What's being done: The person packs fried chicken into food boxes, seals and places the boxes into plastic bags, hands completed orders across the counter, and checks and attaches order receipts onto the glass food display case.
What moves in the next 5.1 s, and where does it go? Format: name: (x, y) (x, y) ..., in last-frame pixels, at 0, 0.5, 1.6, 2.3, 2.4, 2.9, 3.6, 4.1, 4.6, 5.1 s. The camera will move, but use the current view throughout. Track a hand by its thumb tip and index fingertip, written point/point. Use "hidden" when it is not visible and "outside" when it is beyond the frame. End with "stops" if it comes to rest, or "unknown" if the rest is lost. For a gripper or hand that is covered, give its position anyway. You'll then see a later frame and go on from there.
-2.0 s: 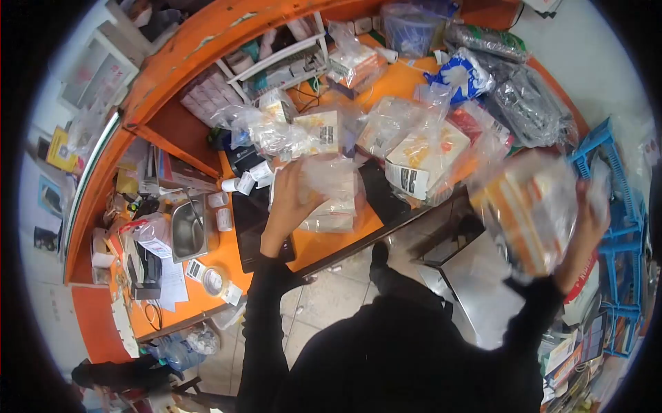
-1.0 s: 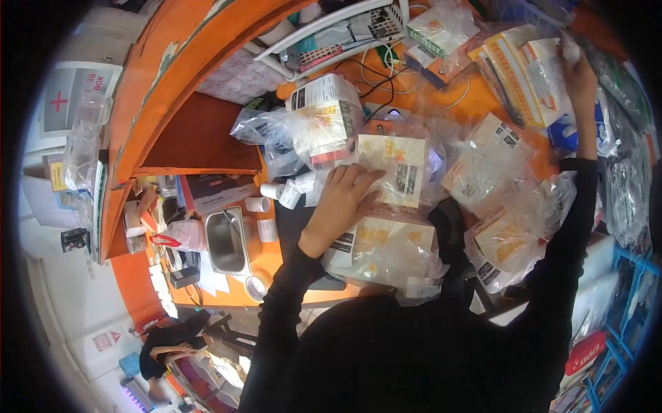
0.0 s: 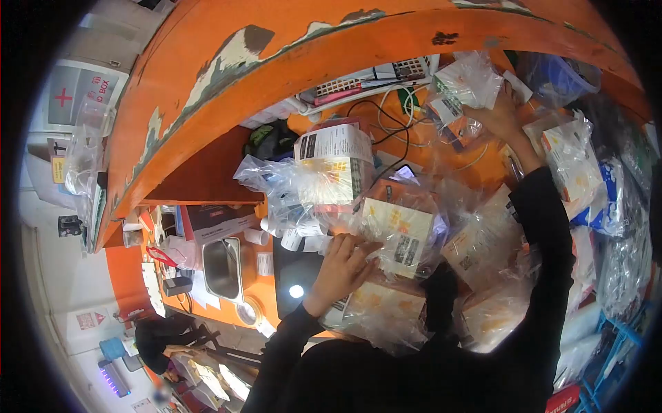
plastic bag of red and white food boxes: (329, 167) (332, 166) (330, 172) (326, 174) (325, 180) (324, 190) (339, 306) outside hidden outside
left hand: (374, 262)/(377, 244) (350, 196)/(338, 165) (309, 153)/(293, 137) (297, 182)/(289, 159) (308, 205)/(289, 185) (296, 186)/(300, 161) (320, 355)/(315, 333) outside unknown
right hand: (466, 110)/(486, 75) (467, 108)/(477, 83) (468, 120)/(485, 95) (468, 122)/(488, 95) (467, 120)/(486, 95) (454, 125)/(505, 91) (389, 239)/(386, 215) (393, 346)/(562, 236) unknown

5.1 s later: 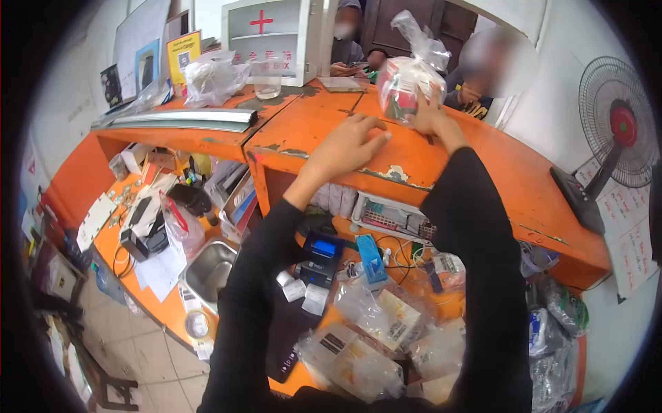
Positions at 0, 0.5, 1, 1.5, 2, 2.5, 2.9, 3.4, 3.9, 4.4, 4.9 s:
left hand: (384, 139)/(377, 133) (377, 137)/(375, 132) (375, 130)/(369, 123) (367, 124)/(361, 123) (366, 122)/(359, 125) (368, 116)/(361, 109) (424, 173)/(420, 156) unknown
right hand: (405, 117)/(416, 83) (393, 125)/(397, 114) (500, 292)/(513, 277) (490, 312)/(500, 301) (482, 315)/(487, 307) outside/(480, 406) unknown

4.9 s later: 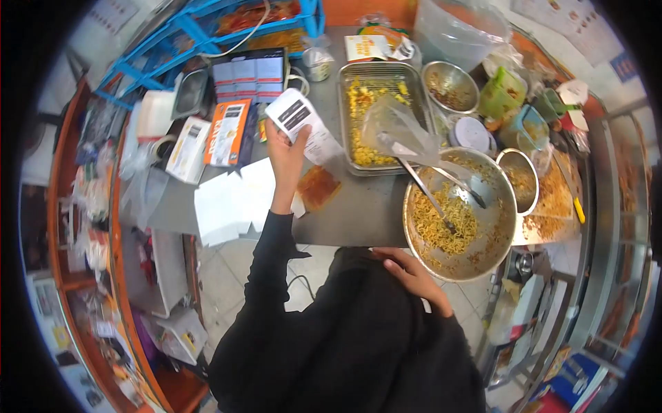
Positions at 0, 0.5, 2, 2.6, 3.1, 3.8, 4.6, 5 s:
bunch of long printed receipts: (305, 126) (406, 206) (577, 296) (291, 378) (173, 328) (120, 309) (77, 265) (70, 235)
left hand: (309, 128)/(283, 109) (385, 203)/(346, 152) (570, 289)/(571, 280) (310, 355)/(289, 344) (170, 314)/(170, 301) (121, 323)/(121, 321) (75, 262)/(79, 261) (70, 234)/(73, 232)
right hand: (388, 263)/(382, 249) (425, 191)/(425, 177) (576, 292)/(577, 284) (316, 352)/(305, 335) (187, 313)/(189, 311) (130, 283)/(133, 283) (82, 200)/(82, 198) (80, 188)/(75, 184)

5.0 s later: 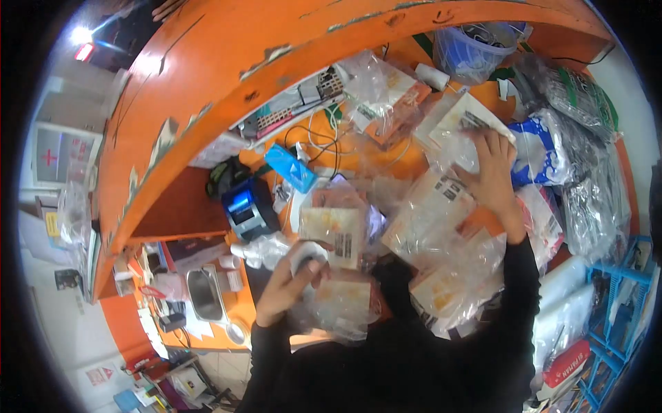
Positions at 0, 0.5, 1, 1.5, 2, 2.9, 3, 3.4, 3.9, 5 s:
large plastic bag of stacked food boxes: (462, 132) (462, 150) (469, 134) (464, 133) (576, 160) (36, 274) hidden hidden hidden hidden
bunch of long printed receipts: (308, 260) (396, 200) (383, 159) (451, 134) (366, 294) (136, 379) (161, 404) outside outside hidden
left hand: (317, 264)/(327, 251) (396, 204)/(413, 173) (453, 157)/(451, 138) (462, 145)/(450, 132) (384, 324)/(382, 262) (104, 377)/(83, 348) (115, 403)/(90, 380) unknown
right hand: (463, 166)/(470, 133) (467, 204)/(471, 187) (485, 165)/(491, 152) (480, 153)/(490, 128) unknown

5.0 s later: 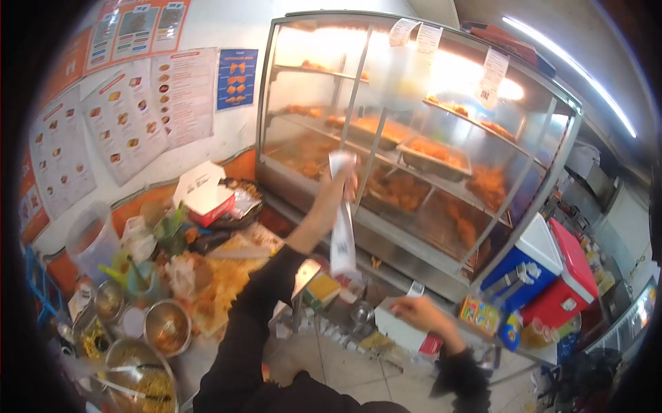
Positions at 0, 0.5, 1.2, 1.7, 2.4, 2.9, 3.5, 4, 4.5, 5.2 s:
bunch of long printed receipts: (342, 217) (362, 30) (365, 31) (395, 39) (391, 68) (236, 207) hidden hidden hidden hidden
printed receipt with QR code: (401, 33) (401, 33) (414, 47) hidden hidden hidden hidden hidden hidden hidden
long printed receipt with QR code: (425, 52) (425, 52) (443, 62) (448, 57) (448, 57) hidden hidden hidden hidden hidden
left hand: (353, 173)/(359, 169) (417, 24)/(418, 11) (415, 24)/(419, 16) outside/(414, 5) (393, 53)/(396, 52) (238, 209)/(243, 192) unknown
right hand: (398, 310)/(395, 308) (441, 26)/(442, 21) (458, 32)/(458, 27) (442, 23)/(445, 12) (407, 68)/(405, 66) (249, 214)/(252, 180) unknown

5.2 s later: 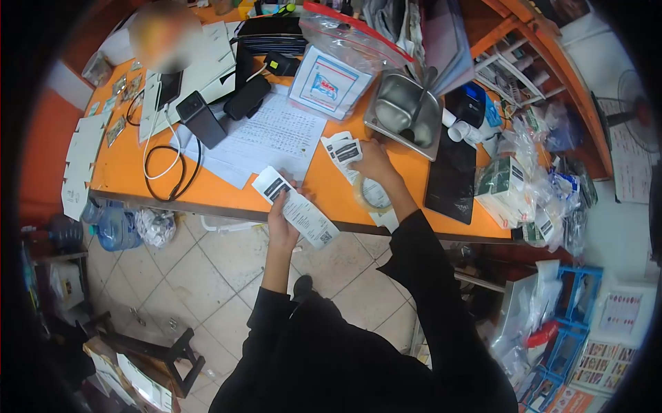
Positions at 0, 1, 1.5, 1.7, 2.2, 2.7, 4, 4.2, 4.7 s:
bunch of long printed receipts: (296, 208) (324, 257) (402, 311) (435, 369) outside outside outside outside outside
printed receipt with black header: (346, 155) (362, 354) hidden hidden hidden hidden hidden hidden hidden
left hand: (282, 192)/(286, 177) (291, 210)/(331, 202) (412, 289)/(420, 274) (454, 357)/(462, 340) outside outside outside outside outside
right hand: (351, 167)/(356, 149) (355, 256)/(363, 211) (403, 332)/(423, 308) (425, 386)/(431, 375) outside outside outside outside outside

